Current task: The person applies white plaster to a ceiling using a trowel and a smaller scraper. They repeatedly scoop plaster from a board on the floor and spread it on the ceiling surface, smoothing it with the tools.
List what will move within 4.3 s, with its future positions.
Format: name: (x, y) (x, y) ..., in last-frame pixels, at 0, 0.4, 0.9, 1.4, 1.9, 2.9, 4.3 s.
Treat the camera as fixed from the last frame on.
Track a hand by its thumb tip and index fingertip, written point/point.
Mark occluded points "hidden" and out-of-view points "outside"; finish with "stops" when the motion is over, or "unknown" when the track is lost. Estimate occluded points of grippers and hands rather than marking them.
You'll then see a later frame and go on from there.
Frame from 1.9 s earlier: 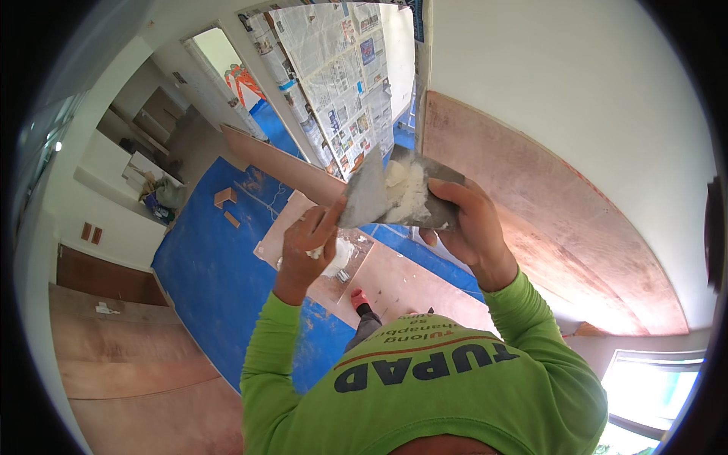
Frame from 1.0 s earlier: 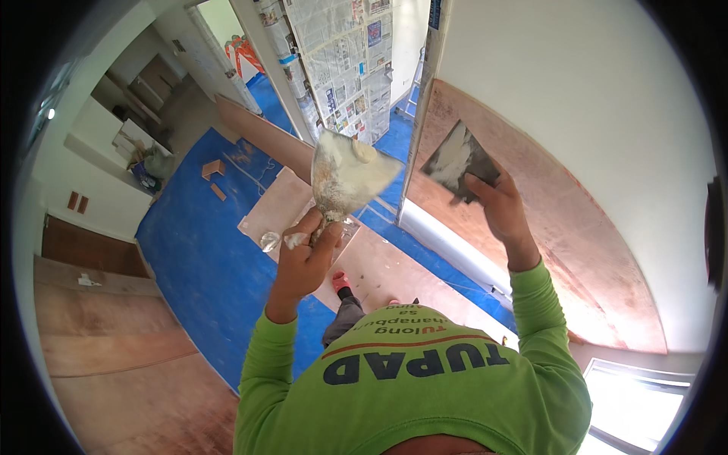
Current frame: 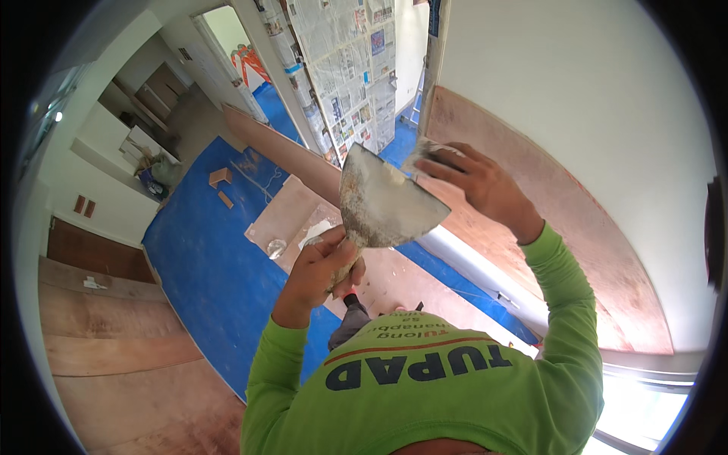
wide putty knife with wooden handle: (379, 209) (341, 178) (316, 180) (306, 205) (274, 215) (268, 217) (142, 113)
small rectangular metal scraper: (430, 158) (400, 192) hidden hidden hidden hidden outside
left hand: (350, 239)/(368, 231) (337, 224)/(334, 212) (310, 193)/(300, 175) (273, 210)/(263, 194) (257, 230)/(249, 218) (246, 239)/(241, 227) (144, 184)/(168, 150)
right hand: (455, 182)/(428, 156) (433, 184)/(398, 173) unknown

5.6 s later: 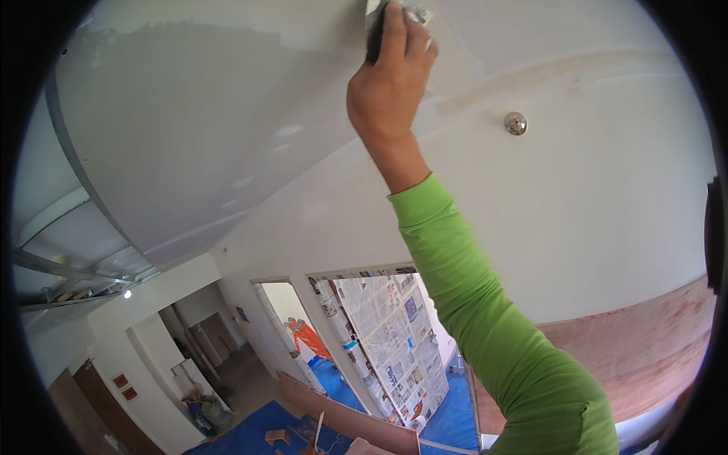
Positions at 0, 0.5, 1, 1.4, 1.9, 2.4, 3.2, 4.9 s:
wide putty knife with wooden handle: (320, 428) (323, 435) (333, 440) (319, 425) (343, 368) (355, 365) (324, 411) (285, 404)
small rectangular metal scraper: (389, 25) (333, 76) (386, 32) (308, 97) (354, 335) (393, 345) (397, 4) (293, 134)
left hand: outside/(312, 448) outside outside (328, 454)/(328, 447) (316, 406)/(336, 396) (349, 395)/(343, 380) (339, 440)/(327, 429) (312, 439)/(304, 427)
right hand: (382, 49)/(392, 5) (346, 107)/(343, 60) (379, 53)/(390, 10) (321, 131)/(314, 87) (401, 342)/(348, 342) (409, 326)/(386, 337) (393, 20)/outside (313, 161)/(299, 113)

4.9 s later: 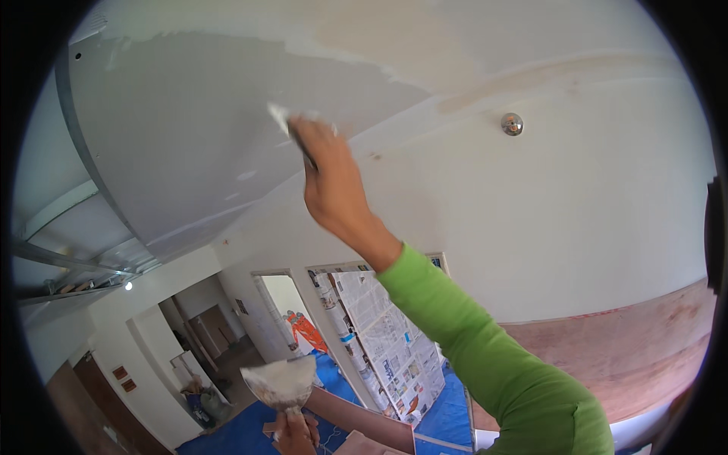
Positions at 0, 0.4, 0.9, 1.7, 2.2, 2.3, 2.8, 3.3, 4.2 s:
wide putty knife with wooden handle: (282, 387) (346, 355) (340, 351) (330, 394) (312, 390) (310, 392) (315, 394) (306, 400) (355, 367)
small rectangular metal scraper: (296, 129) (354, 324) (401, 338) outside (321, 36) (305, 53) outside (303, 60) (395, 320)
left hand: (306, 422)/(299, 410) (316, 390)/(335, 382) (344, 382)/(342, 370) (337, 404)/(328, 392) (323, 419)/(316, 411) (323, 422)/(315, 414) (329, 423)/(322, 418) (323, 428)/(314, 420) (332, 396)/(349, 389)
right hand: (314, 154)/(301, 110) (404, 328)/(344, 329) (417, 320)/(395, 327) (396, 18)/outside (317, 69)/(323, 19) (304, 83)/(307, 35) (398, 19)/outside (303, 89)/(307, 39) (431, 324)/(382, 321)

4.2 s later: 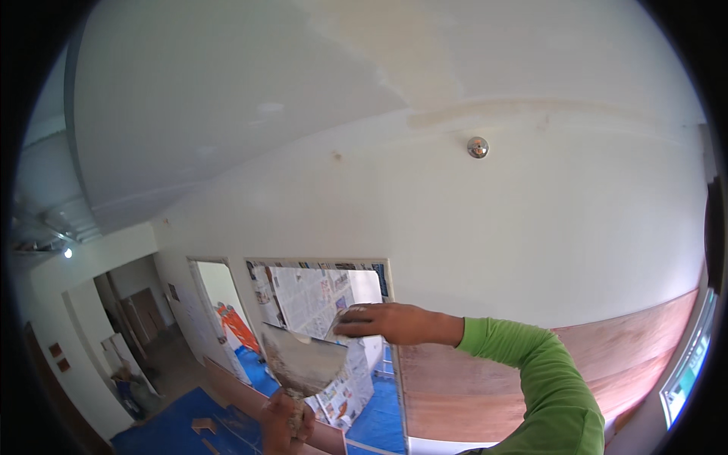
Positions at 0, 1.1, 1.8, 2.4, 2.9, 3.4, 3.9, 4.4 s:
wide putty knife with wooden handle: (301, 366) (263, 439) (387, 436) (434, 452) (431, 436) (419, 432) (392, 439) outside
small rectangular metal scraper: (345, 321) outside (429, 425) (444, 424) (452, 413) outside outside (437, 452)
left hand: (278, 396)/(294, 390) outside (388, 452)/outside outside (409, 449)/(413, 451) (406, 438)/(411, 442) (391, 453)/(390, 454) outside
right hand: (379, 327)/(333, 320) outside/(444, 452) (434, 421)/(429, 424) (450, 421)/(445, 423) (462, 421)/(450, 406) outside outside (439, 449)/(440, 449)

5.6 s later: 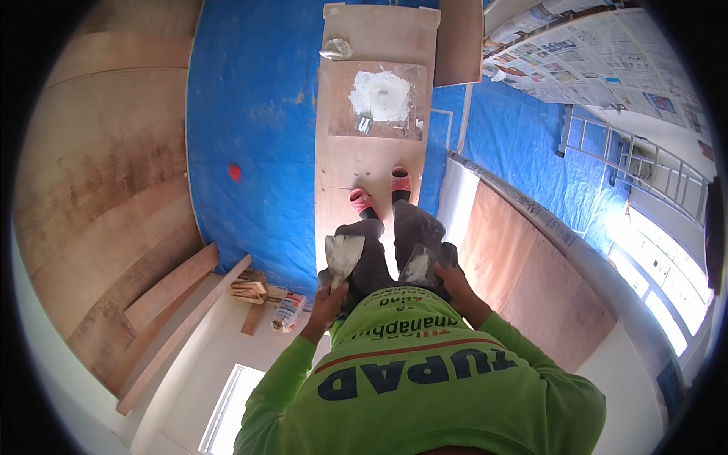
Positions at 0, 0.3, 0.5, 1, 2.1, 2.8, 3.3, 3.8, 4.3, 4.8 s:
wide putty knife with wooden handle: (342, 257) (350, 227) (347, 179) (353, 129) (361, 146) (351, 133) (355, 123) (365, 140) (328, 126) (328, 126)
small rectangular metal scraper: (420, 265) (406, 215) (407, 172) (396, 159) (375, 149) (362, 131) (387, 132) (372, 125) (387, 98) (392, 119)
left hand: (345, 282)/(346, 278) (354, 252)/(352, 254) (353, 201)/(351, 204) (356, 143)/(353, 145) (355, 160)/(353, 152) (343, 144)/(344, 149) (352, 134)/(352, 136) (358, 148)/(358, 144) (333, 139)/(327, 137) (333, 138)/(327, 137)
right hand: (433, 259)/(426, 260) (416, 221)/(413, 220) (411, 187)/(412, 181) (406, 170)/(407, 162) (388, 141)/(384, 139) (375, 132)/(372, 119) (396, 134)/(397, 129) (382, 124)/(382, 124) (397, 103)/(391, 97) (402, 124)/(397, 118)

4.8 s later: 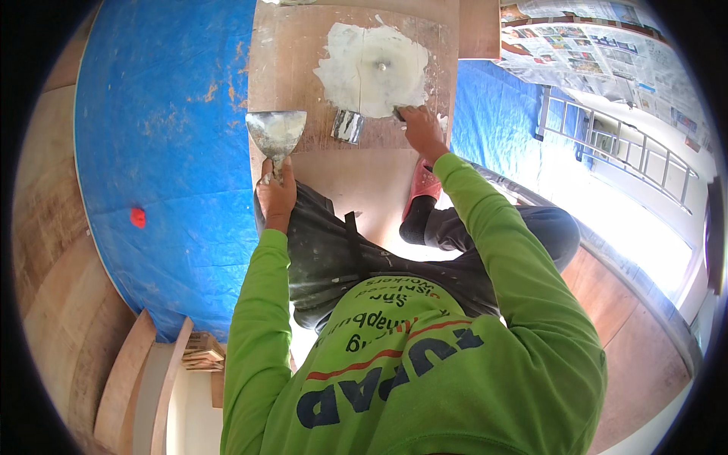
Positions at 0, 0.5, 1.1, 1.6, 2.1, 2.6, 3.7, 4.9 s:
wide putty knife with wooden handle: (276, 134) (276, 135) (280, 132) (283, 131) (305, 117) (299, 123) (299, 123) hidden
small rectangular metal scraper: (400, 114) (396, 63) (397, 65) (382, 102) (404, 107) (395, 123) (403, 124) hidden
plastic water bottle with blue label: hidden hidden hidden hidden hidden (326, 373) (290, 363) hidden
left hand: (288, 159)/(273, 156) (288, 158)/(276, 157) (292, 159)/(276, 153) (294, 157)/(280, 150) (311, 142)/(293, 134) (304, 169)/(289, 166) (285, 352)/(281, 349) (415, 176)/(427, 144)
right hand: (411, 121)/(399, 110) (407, 73)/(394, 61) (403, 76)/(393, 64) (386, 116)/(380, 95) (408, 128)/(408, 120) (396, 132)/(393, 114) (348, 156)/(339, 141) unknown

